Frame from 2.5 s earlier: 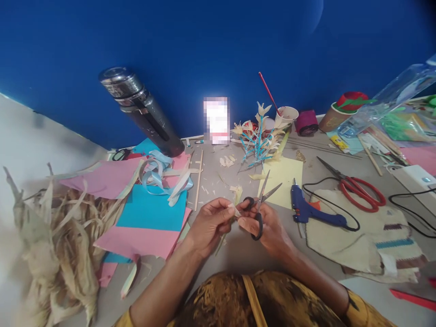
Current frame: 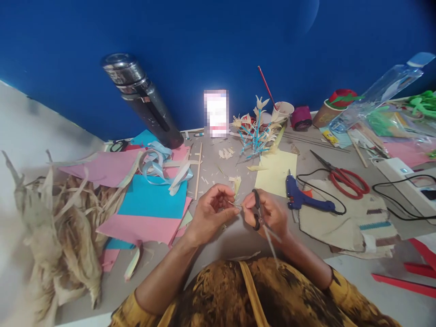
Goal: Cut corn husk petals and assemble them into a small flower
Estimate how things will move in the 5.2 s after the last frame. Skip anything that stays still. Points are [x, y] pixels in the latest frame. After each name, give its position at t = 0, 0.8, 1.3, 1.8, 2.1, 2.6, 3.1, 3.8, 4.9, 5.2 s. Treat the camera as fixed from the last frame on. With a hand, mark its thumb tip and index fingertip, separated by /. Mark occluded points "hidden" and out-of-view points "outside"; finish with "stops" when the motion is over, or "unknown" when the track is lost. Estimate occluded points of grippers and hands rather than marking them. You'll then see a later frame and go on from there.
black-handled scissors: [258, 209] [263, 198] [263, 193] [261, 191] [262, 196] [260, 194] [260, 192] [258, 195] stops
thin pale corn husk strip: [270, 242] [243, 257] stops
left hand: [241, 210]/[232, 196] [226, 195]/[227, 194] [235, 201]/[233, 207] [236, 209]/[239, 200] [235, 203]/[229, 203] [242, 208]/[236, 212] [231, 204]/[236, 208] [243, 211]/[238, 213] stops
right hand: [245, 209]/[247, 209] [245, 205]/[248, 202] [245, 202]/[249, 200] [244, 201]/[247, 200] [242, 208]/[245, 196] [241, 207]/[247, 203] [244, 206]/[248, 202] [241, 211]/[246, 204] stops

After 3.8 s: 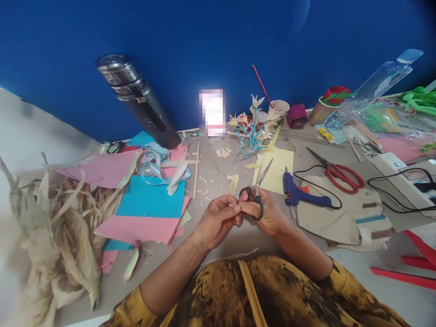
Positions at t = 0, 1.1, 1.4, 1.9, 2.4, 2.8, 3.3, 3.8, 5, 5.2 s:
black-handled scissors: [255, 192] [256, 192] [254, 193] [258, 192] [257, 190] [253, 189] [256, 181] [233, 202] [231, 210] [231, 210]
small corn husk petal piece: [238, 205] [237, 203] [237, 205] [234, 205] [231, 197] [233, 202] [237, 201] [217, 184] [218, 188] [219, 188]
left hand: [240, 207]/[236, 210] [238, 203]/[233, 210] [239, 205]/[235, 210] [239, 208]/[234, 214] [237, 201]/[232, 203] [239, 210]/[233, 212] [241, 208]/[236, 208] [220, 192]/[217, 193] [221, 195]/[217, 191] [221, 196]/[216, 192]
right hand: [238, 207]/[244, 201] [239, 205]/[242, 199] [235, 208]/[242, 201] [240, 208]/[244, 201] [237, 201]/[244, 197] [235, 203]/[240, 198] [239, 194]/[245, 193] [224, 216]/[225, 214] [225, 219]/[229, 231] [225, 220]/[231, 233]

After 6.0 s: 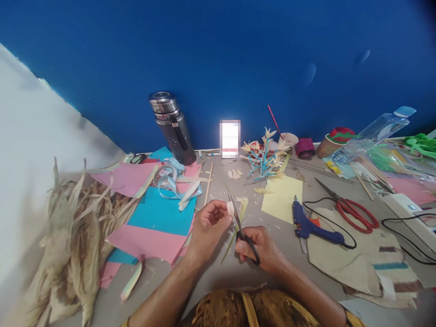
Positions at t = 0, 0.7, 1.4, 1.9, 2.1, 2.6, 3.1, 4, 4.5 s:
black-handled scissors: [242, 233] [241, 232] [259, 222] [263, 215] [249, 226] [241, 238] [242, 239] [240, 243] [240, 244]
small corn husk petal piece: [230, 208] [227, 208] [237, 223] [241, 223] [230, 217] [228, 217] [228, 217] [224, 218] [223, 220]
left hand: [232, 217]/[229, 213] [231, 215]/[227, 214] [237, 225]/[232, 228] [239, 221]/[235, 224] [229, 214]/[224, 218] [225, 213]/[222, 216] [225, 213]/[222, 217] [223, 213]/[219, 216] [222, 214]/[218, 218]
right hand: [233, 245]/[242, 258] [231, 247]/[247, 257] [248, 231]/[242, 233] [248, 224]/[249, 224] [245, 237]/[243, 251] [237, 254]/[244, 263] [237, 255]/[243, 264] [234, 259]/[245, 265] [233, 262]/[249, 268]

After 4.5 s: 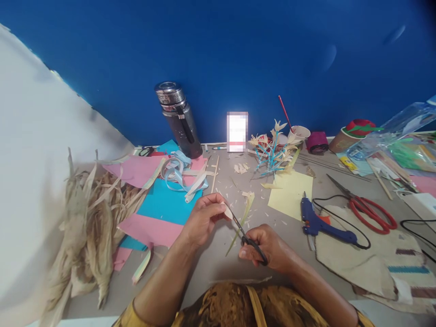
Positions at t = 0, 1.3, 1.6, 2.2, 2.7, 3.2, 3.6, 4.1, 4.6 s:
black-handled scissors: [245, 237] [273, 212] [272, 211] [249, 226] [245, 229] [248, 226] [273, 214] [277, 209] [274, 210]
small corn husk petal piece: [228, 213] [253, 215] [249, 213] [238, 206] [234, 204] [235, 204] [247, 215] [253, 221] [253, 224]
left hand: [228, 207]/[224, 211] [256, 223]/[249, 224] [254, 219]/[246, 218] [243, 212]/[235, 214] [239, 210]/[230, 213] [240, 211]/[232, 213] [252, 220]/[245, 221] [251, 222]/[246, 222] [252, 225]/[248, 227]
right hand: [238, 254]/[254, 261] [254, 220]/[257, 216] [252, 220]/[255, 216] [239, 237]/[248, 242] [234, 241]/[246, 251] [235, 237]/[249, 250] [252, 221]/[256, 221] [259, 218]/[259, 215] [257, 220]/[259, 218]

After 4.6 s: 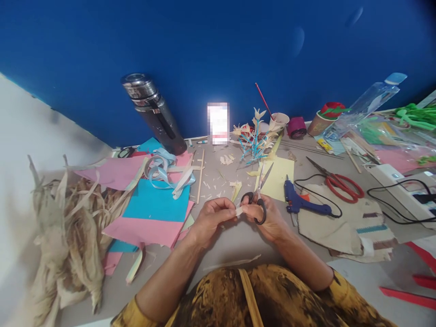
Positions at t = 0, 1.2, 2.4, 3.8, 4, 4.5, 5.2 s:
black-handled scissors: [258, 195] [233, 214] [237, 214] [232, 222] [232, 223] [232, 222] [252, 200]
small corn husk petal piece: [239, 211] [225, 191] [224, 198] [217, 202] [216, 203] [216, 203] [232, 214]
left hand: [237, 212]/[234, 214] [226, 196]/[222, 204] [222, 198]/[218, 200] [218, 199]/[213, 189] [217, 199]/[211, 189] [217, 201]/[211, 191] [228, 203]/[229, 210]
right hand: [242, 207]/[244, 205] [224, 222]/[232, 236] [231, 220]/[238, 240] [227, 237]/[238, 246] [226, 238]/[239, 246] [223, 239]/[238, 243] [231, 214]/[237, 209]

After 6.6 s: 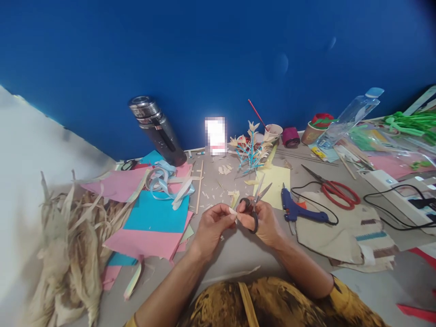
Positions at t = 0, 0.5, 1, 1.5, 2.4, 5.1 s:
black-handled scissors: [253, 204] [250, 220] [247, 222] [245, 224] [252, 208] [256, 214]
small corn husk petal piece: [233, 213] [212, 181] [221, 167] [222, 168] [221, 175] [221, 175]
left hand: [239, 216]/[233, 217] [213, 182]/[211, 185] [221, 170]/[218, 171] [220, 169]/[218, 169] [214, 206]/[217, 206] [232, 226]/[237, 226]
right hand: [234, 215]/[240, 213] [240, 232]/[241, 231] [239, 234]/[240, 233] [237, 237]/[239, 235] [244, 214]/[250, 213] [249, 216]/[253, 219]

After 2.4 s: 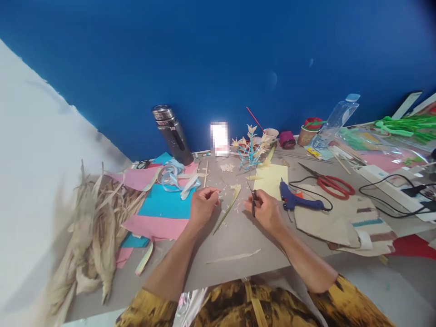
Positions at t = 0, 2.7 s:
left hand: [217, 194]/[221, 195] [234, 213]/[239, 215]

